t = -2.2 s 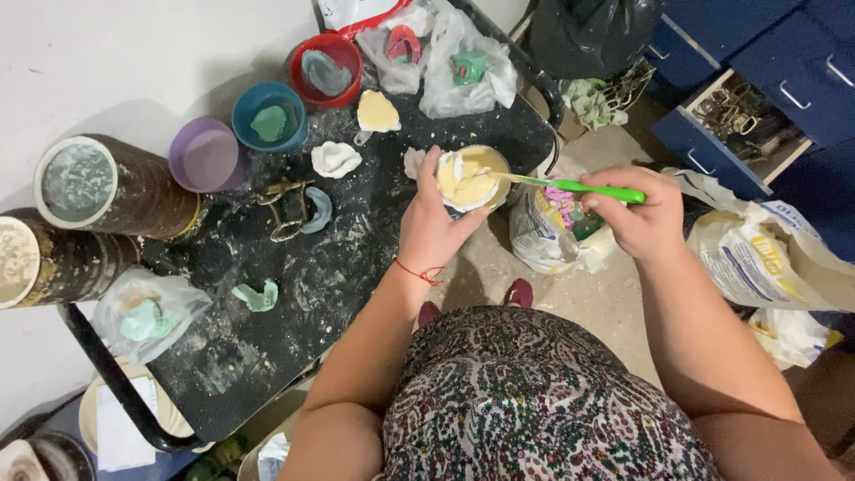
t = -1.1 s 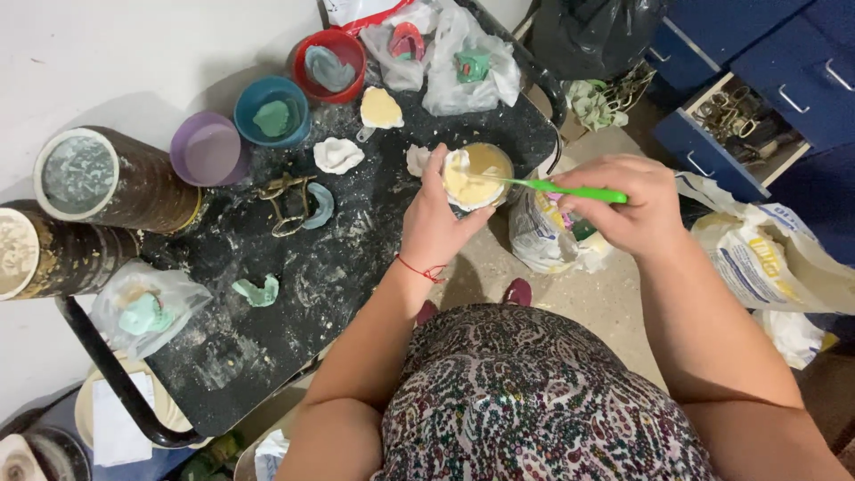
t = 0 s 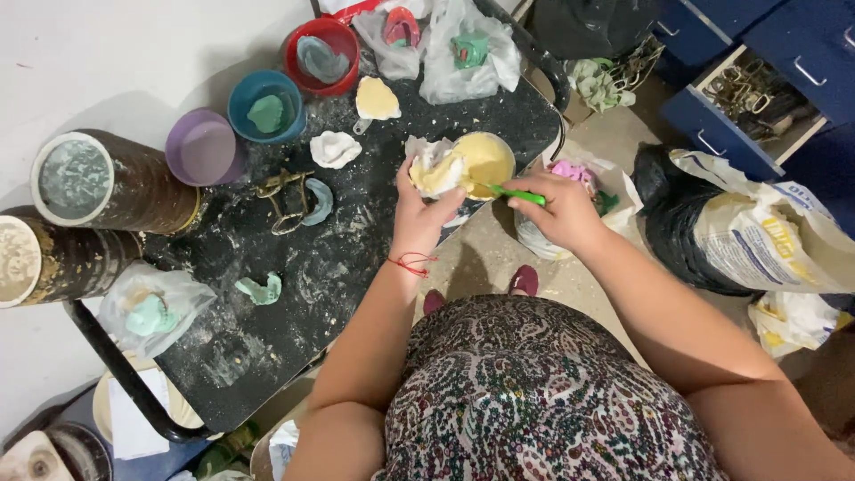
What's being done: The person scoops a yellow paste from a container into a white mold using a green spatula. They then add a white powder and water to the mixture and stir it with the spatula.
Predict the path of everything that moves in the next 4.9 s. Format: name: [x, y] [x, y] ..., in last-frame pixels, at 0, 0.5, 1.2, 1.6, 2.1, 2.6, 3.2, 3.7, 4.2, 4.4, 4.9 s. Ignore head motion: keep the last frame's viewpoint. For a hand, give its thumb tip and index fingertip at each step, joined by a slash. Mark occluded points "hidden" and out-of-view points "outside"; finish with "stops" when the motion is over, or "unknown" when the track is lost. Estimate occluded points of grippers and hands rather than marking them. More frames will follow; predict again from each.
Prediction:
green spatula: [502, 191] [522, 191] [507, 191] [513, 195] [517, 183] [517, 161] [526, 182] [555, 157] [523, 187] [523, 183] [526, 174]
white U-shaped dental mold: [438, 174] [432, 178] [460, 172] [461, 175] [464, 176] [423, 180] [443, 179] [460, 183] [470, 180] [473, 178] [479, 179]
left hand: [466, 188]/[414, 156] [463, 193]/[406, 160] [497, 192]/[434, 142] [497, 195]/[439, 146] [492, 199]/[438, 146] [453, 199]/[389, 160] [471, 195]/[415, 164] [485, 204]/[423, 159] [503, 203]/[437, 150] stops
right hand: [506, 200]/[502, 186] [558, 190]/[551, 199] [518, 203]/[513, 191] [525, 198]/[520, 191] [531, 187]/[521, 181] [528, 169]/[526, 157] [542, 174]/[538, 168] [591, 156]/[583, 149] [532, 193]/[531, 183] [540, 187]/[532, 180] [542, 173]/[534, 170]

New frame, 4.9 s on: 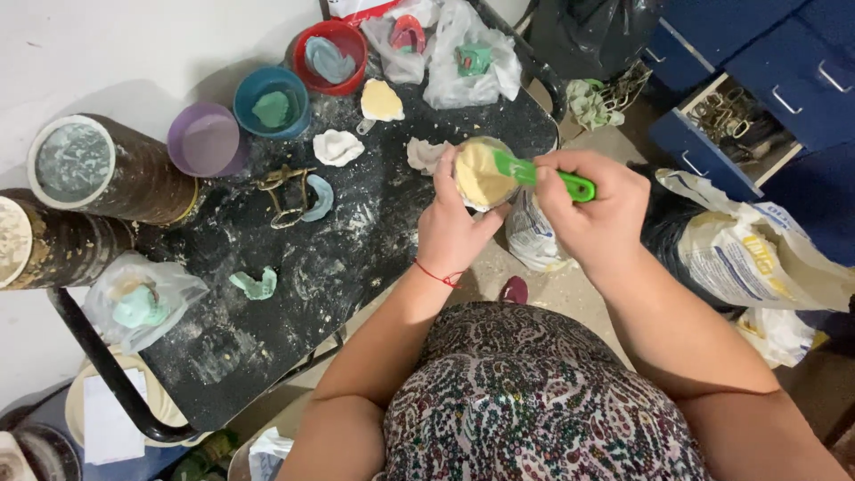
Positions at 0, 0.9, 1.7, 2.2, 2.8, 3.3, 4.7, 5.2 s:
green spatula: [529, 172] [556, 179] [563, 194] [575, 176] [588, 172] [576, 173] [519, 168] [508, 167]
white U-shaped dental mold: [481, 179] [480, 180] [476, 178] [481, 178] [479, 178] [479, 178] [357, 210] [370, 177]
left hand: [507, 206]/[448, 149] [501, 206]/[444, 145] [496, 204]/[444, 146] [501, 209]/[452, 149] [498, 209]/[451, 150] [499, 209]/[448, 148] [391, 223]/[324, 193] [401, 192]/[345, 160]
right hand: [545, 172]/[537, 168] [574, 184]/[569, 173] [584, 203]/[577, 193] [601, 191]/[594, 172] [621, 187]/[614, 171] [604, 187]/[597, 170] [533, 172]/[528, 162] [522, 152]/[545, 131]

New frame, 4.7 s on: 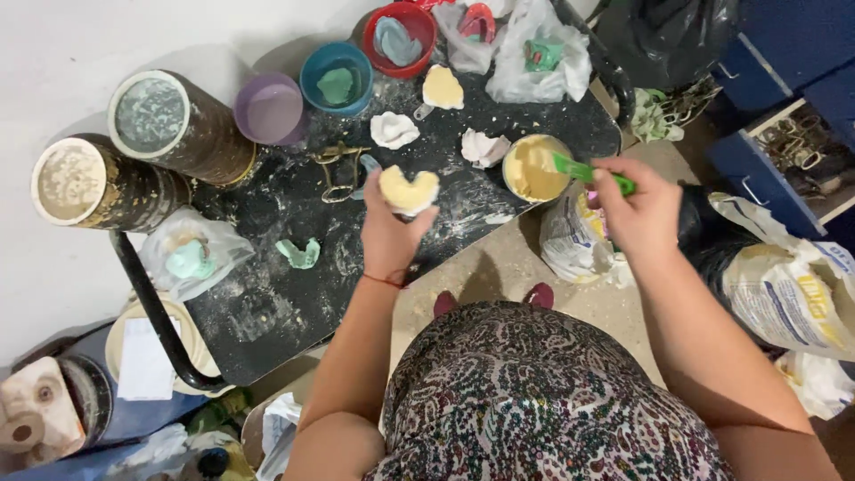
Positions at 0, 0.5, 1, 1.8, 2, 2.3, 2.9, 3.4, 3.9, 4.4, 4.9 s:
white U-shaped dental mold: [409, 192] [426, 161] [403, 135] [495, 125] [492, 128] stops
pale pink dental mold: [484, 148] [484, 148] [470, 141] [460, 190] stops
left hand: [439, 210]/[376, 172] [452, 180]/[400, 142] [430, 154]/[372, 116] [493, 147]/[474, 97] [493, 148]/[469, 104] [477, 156]/[445, 103] [495, 198]/[495, 125] [483, 212]/[500, 114] [489, 248]/[545, 143] [481, 233]/[538, 135] [433, 260]/[468, 162]
right hand: [594, 176]/[590, 165] [585, 154]/[610, 135] [469, 155]/[489, 129] [491, 256]/[498, 253] [508, 254]/[512, 254] [549, 231]/[553, 237] [605, 154]/[596, 138] [578, 186]/[584, 170] [533, 205]/[548, 131] [540, 207]/[512, 193] [549, 205]/[544, 180]

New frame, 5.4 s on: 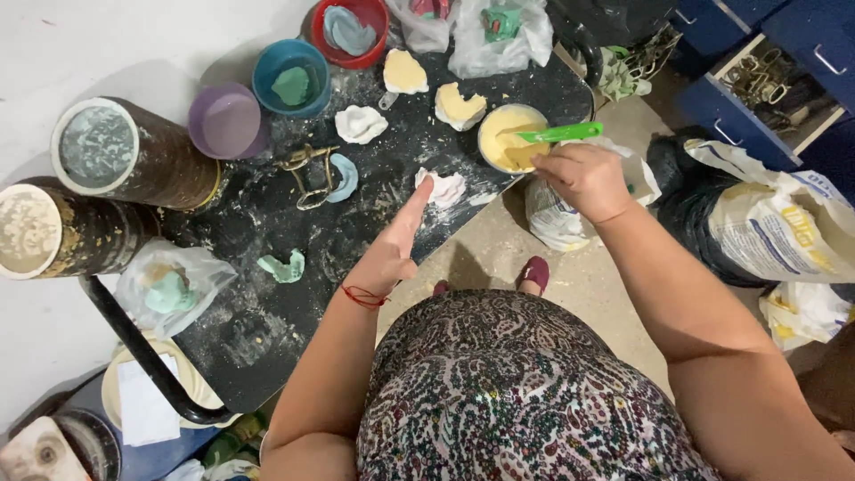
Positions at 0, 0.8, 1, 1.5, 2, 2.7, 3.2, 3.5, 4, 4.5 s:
green spatula: [550, 134] [550, 134] [550, 134] [550, 134] [531, 114] [509, 91] [520, 122] [558, 138] [571, 144] [540, 151]
clear cup of yellow paste: [514, 139] [514, 139] [514, 139] [514, 139] [504, 161] [506, 145] [486, 116] [485, 135] [474, 140] [482, 124]
left hand: [415, 279]/[427, 180] [530, 176]/[555, 86] [530, 175]/[542, 81] [472, 141]/[459, 129] [487, 196]/[485, 139] [489, 119]/[505, 106] [450, 96]/[464, 87] [441, 106]/[471, 104] [443, 109]/[468, 103] [448, 97]/[463, 90]
right hand: [539, 166]/[535, 164] [554, 180]/[535, 146] [583, 187]/[551, 159] [567, 120]/[570, 91] [537, 97]/[517, 83] [567, 76]/[529, 67] [556, 131]/[543, 107] [581, 145]/[567, 135] [588, 157]/[587, 156] [561, 163]/[554, 147]

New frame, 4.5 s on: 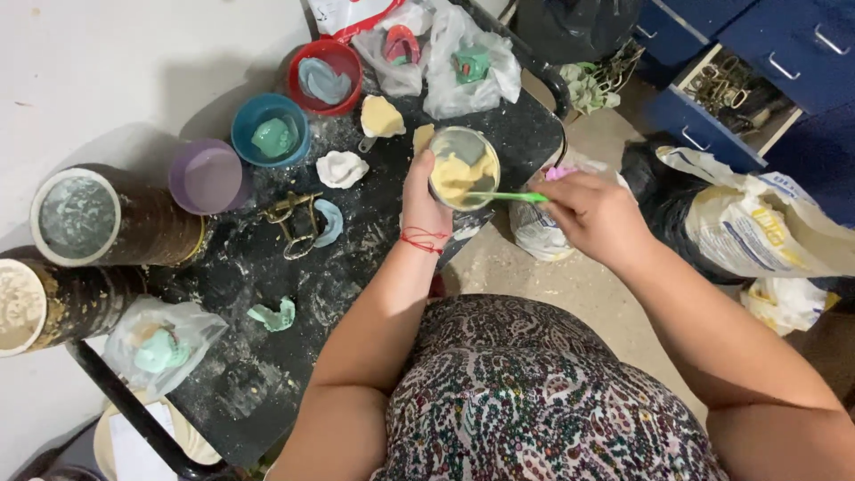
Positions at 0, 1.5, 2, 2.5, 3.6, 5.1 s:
green spatula: [518, 196] [482, 218] [521, 199] [520, 195] [520, 197] [491, 198]
clear cup of yellow paste: [461, 170] [465, 173] [481, 180] stops
white rounded dental mold: [341, 168] [341, 168] [341, 168] [341, 168] [354, 171] [469, 199]
left hand: [426, 147]/[440, 137] [434, 168]/[437, 141] [449, 164]/[462, 145] [368, 189]/[373, 179] [374, 192]/[322, 158] [493, 230]/[443, 171]
right hand: [538, 205]/[531, 190] [502, 235]/[497, 223] [543, 207]/[538, 220] [540, 201]/[536, 209] [538, 203]/[534, 214] [519, 199]/[515, 186]

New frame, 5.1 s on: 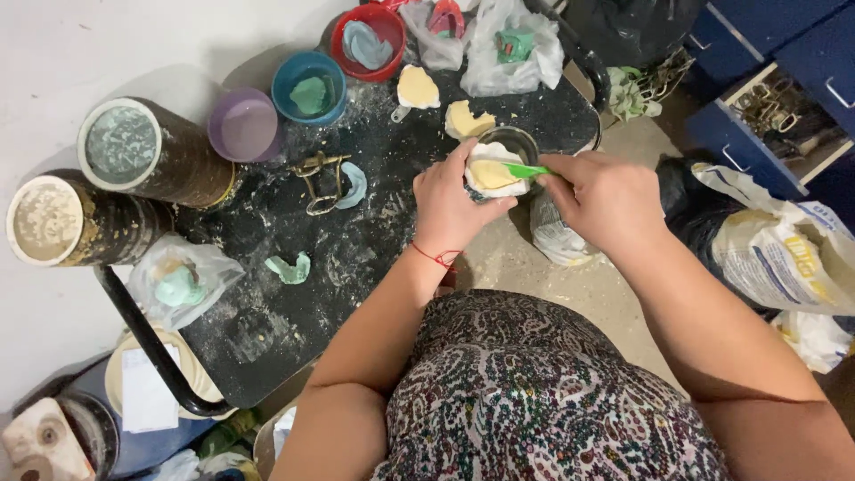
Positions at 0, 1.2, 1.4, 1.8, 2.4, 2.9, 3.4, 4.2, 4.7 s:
green spatula: [518, 171] [531, 154] [531, 152] [531, 151] [536, 147] stops
white rounded dental mold: [496, 172] [491, 189] stops
left hand: [515, 207]/[473, 142] [507, 214]/[469, 163] [509, 213]/[473, 161] [509, 207]/[477, 161] [511, 219]/[476, 155] stops
right hand: [546, 176]/[545, 163] [533, 147]/[533, 144] [531, 143]/[532, 141] [532, 139]/[532, 139] [537, 134]/[537, 136] stops

